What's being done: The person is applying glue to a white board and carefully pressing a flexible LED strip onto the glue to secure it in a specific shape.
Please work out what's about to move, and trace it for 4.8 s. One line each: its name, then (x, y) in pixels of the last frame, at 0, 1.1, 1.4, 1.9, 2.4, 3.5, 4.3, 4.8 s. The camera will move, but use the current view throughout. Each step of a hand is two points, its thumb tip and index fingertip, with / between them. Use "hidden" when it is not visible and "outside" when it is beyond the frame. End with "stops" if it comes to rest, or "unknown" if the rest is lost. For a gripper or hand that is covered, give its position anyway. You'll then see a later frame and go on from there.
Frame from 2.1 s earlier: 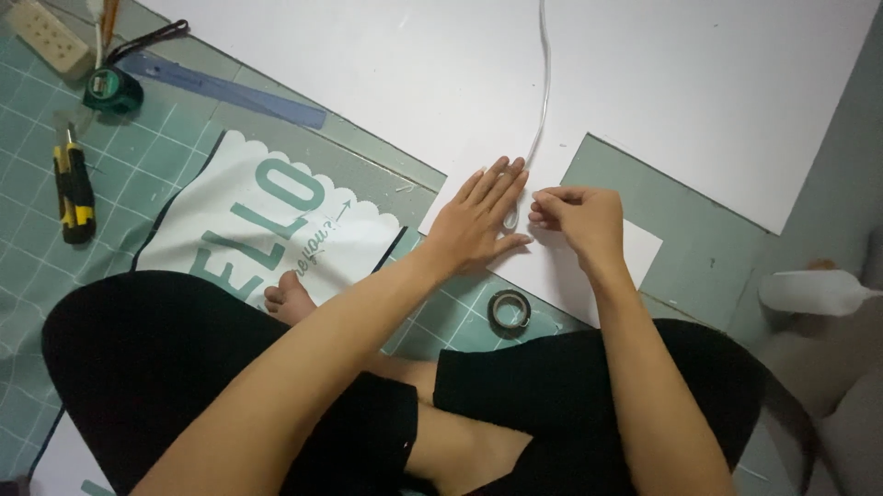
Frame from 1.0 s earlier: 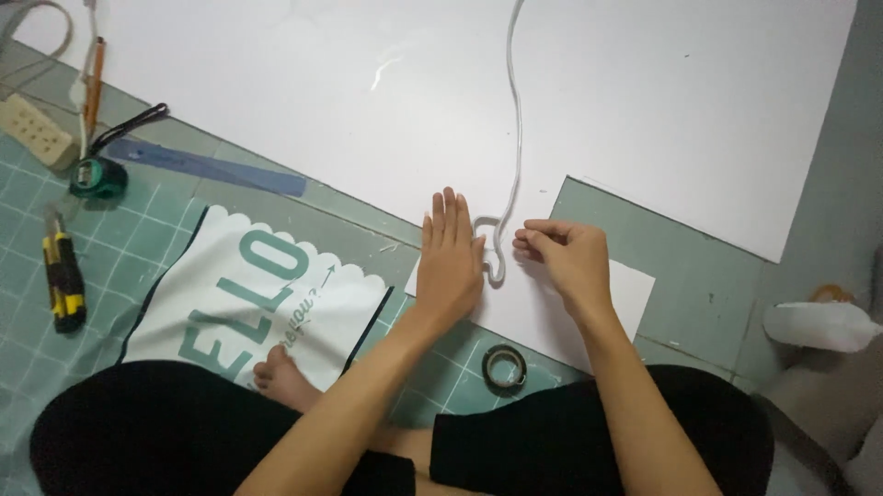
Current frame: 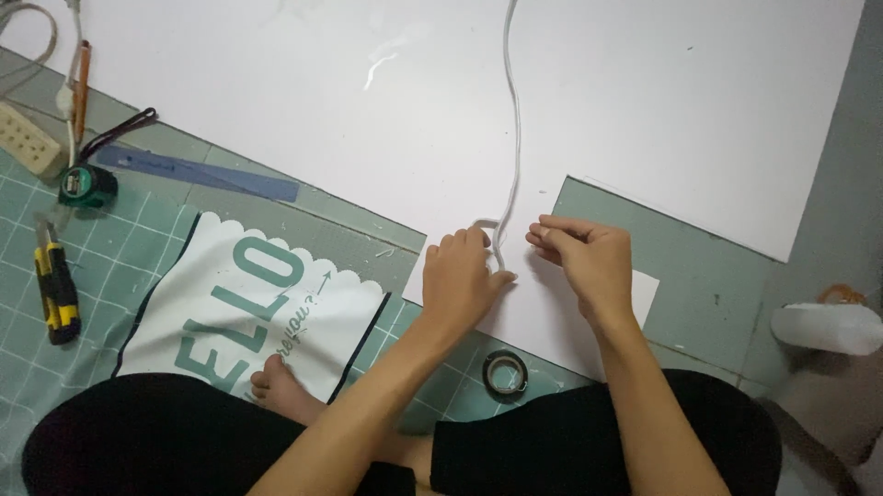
translucent white glue bottle: (828, 328) (828, 328) (828, 328) (828, 328) (828, 328) (828, 328) (752, 243) (569, 239)
left hand: (508, 275)/(485, 246) (504, 279)/(484, 243) (500, 274)/(480, 239) (485, 260)/(476, 224) (505, 270)/(500, 232) (483, 235)/(476, 231) (458, 216)/(448, 217) (444, 203)/(447, 201)
right hand: (540, 234)/(541, 221) (552, 224)/(552, 210) (560, 212)/(558, 207) (562, 216)/(558, 203) (555, 214)/(554, 205) (827, 361)/(828, 360) (705, 243)/(779, 214) (556, 261)/(576, 211)

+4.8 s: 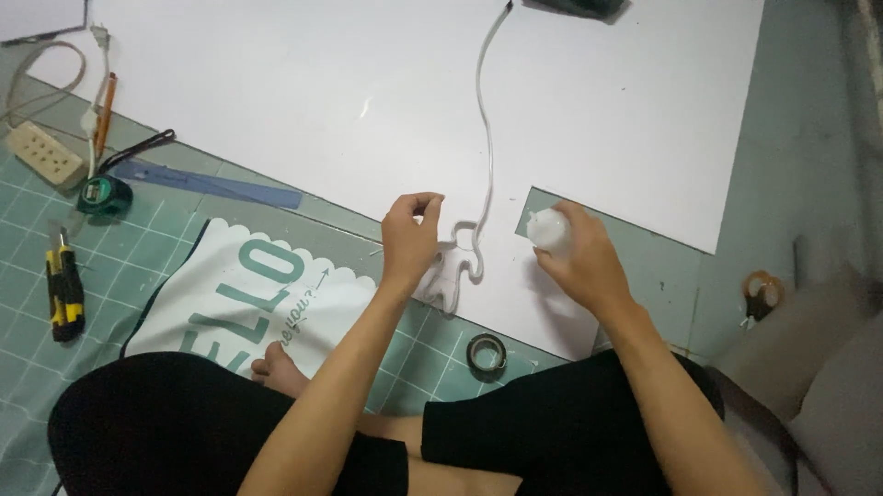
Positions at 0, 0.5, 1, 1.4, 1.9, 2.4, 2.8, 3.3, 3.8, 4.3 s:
translucent white glue bottle: (549, 230) (532, 240) (531, 243) (528, 243) (527, 243) (526, 246) (524, 247) (535, 235) (692, 234) (709, 253)
left hand: (436, 202)/(439, 201) (441, 207)/(446, 199) (446, 209)/(448, 199) (448, 202)/(448, 200) (445, 211)/(451, 204) (440, 210)/(448, 201) (444, 207)/(448, 198) (448, 202)/(444, 197) (455, 228)/(459, 218) (495, 264)/(482, 247)
right hand: (538, 253)/(554, 208) (533, 263)/(531, 218) (530, 259)/(522, 221) (528, 262)/(523, 221) (529, 262)/(520, 223) (528, 264)/(516, 222) (527, 267)/(516, 225) (523, 251)/(534, 212) (671, 243)/(717, 221) (689, 298)/(727, 303)

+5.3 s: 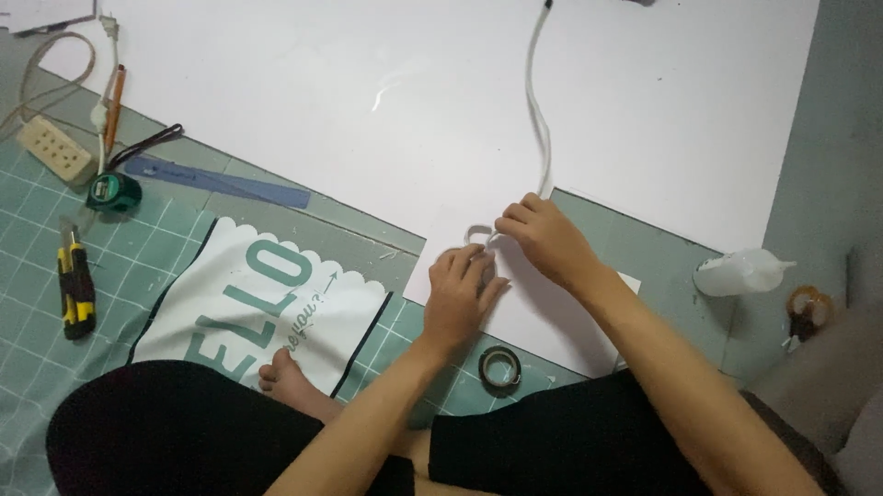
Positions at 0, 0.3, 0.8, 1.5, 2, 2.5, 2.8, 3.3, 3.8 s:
white flexible LED strip: (542, 194) (548, 207) (544, 217) (541, 232) (540, 237) (542, 233) (542, 222) (533, 218) (513, 216)
right hand: (508, 229)/(500, 232) (513, 237)/(504, 243) (522, 247)/(505, 248) (522, 269)/(506, 262) (522, 270)/(508, 267) (518, 272)/(504, 263) (524, 257)/(508, 253) (522, 252)/(510, 246) (510, 248)/(500, 234)

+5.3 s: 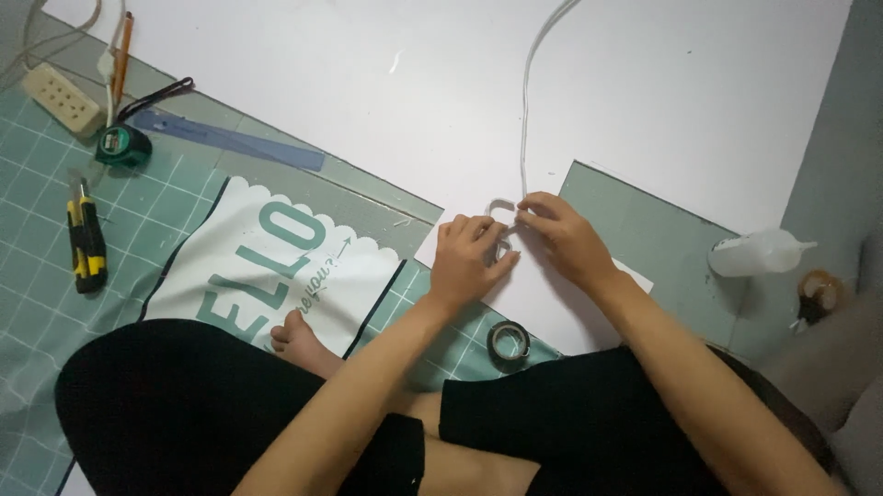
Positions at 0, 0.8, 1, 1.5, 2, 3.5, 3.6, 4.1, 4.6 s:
left hand: (518, 251)/(507, 228) (467, 202)/(464, 180) (478, 221)/(479, 204) (513, 248)/(505, 227) (511, 248)/(507, 231) (512, 249)/(508, 230) (514, 249)/(510, 229) (507, 230)/(505, 227) (505, 231)/(503, 228)
right hand: (531, 228)/(516, 215) (533, 228)/(519, 219) (528, 228)/(517, 219) (526, 226)/(516, 217) (523, 223)/(518, 208) (518, 218)/(530, 179) (518, 216)/(532, 176) (522, 217)/(537, 177) (521, 223)/(533, 185)

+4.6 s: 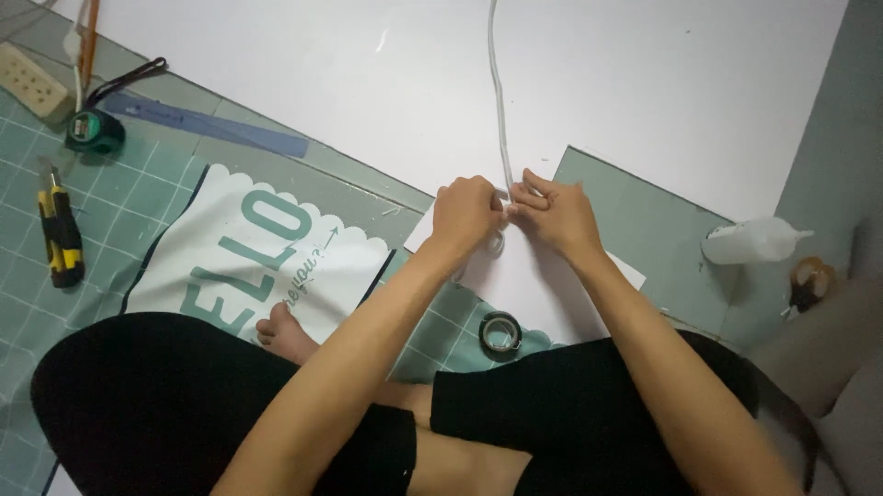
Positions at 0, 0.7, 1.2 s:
left hand: (498, 219)/(496, 215) (497, 199)/(490, 203) (500, 213)/(497, 207)

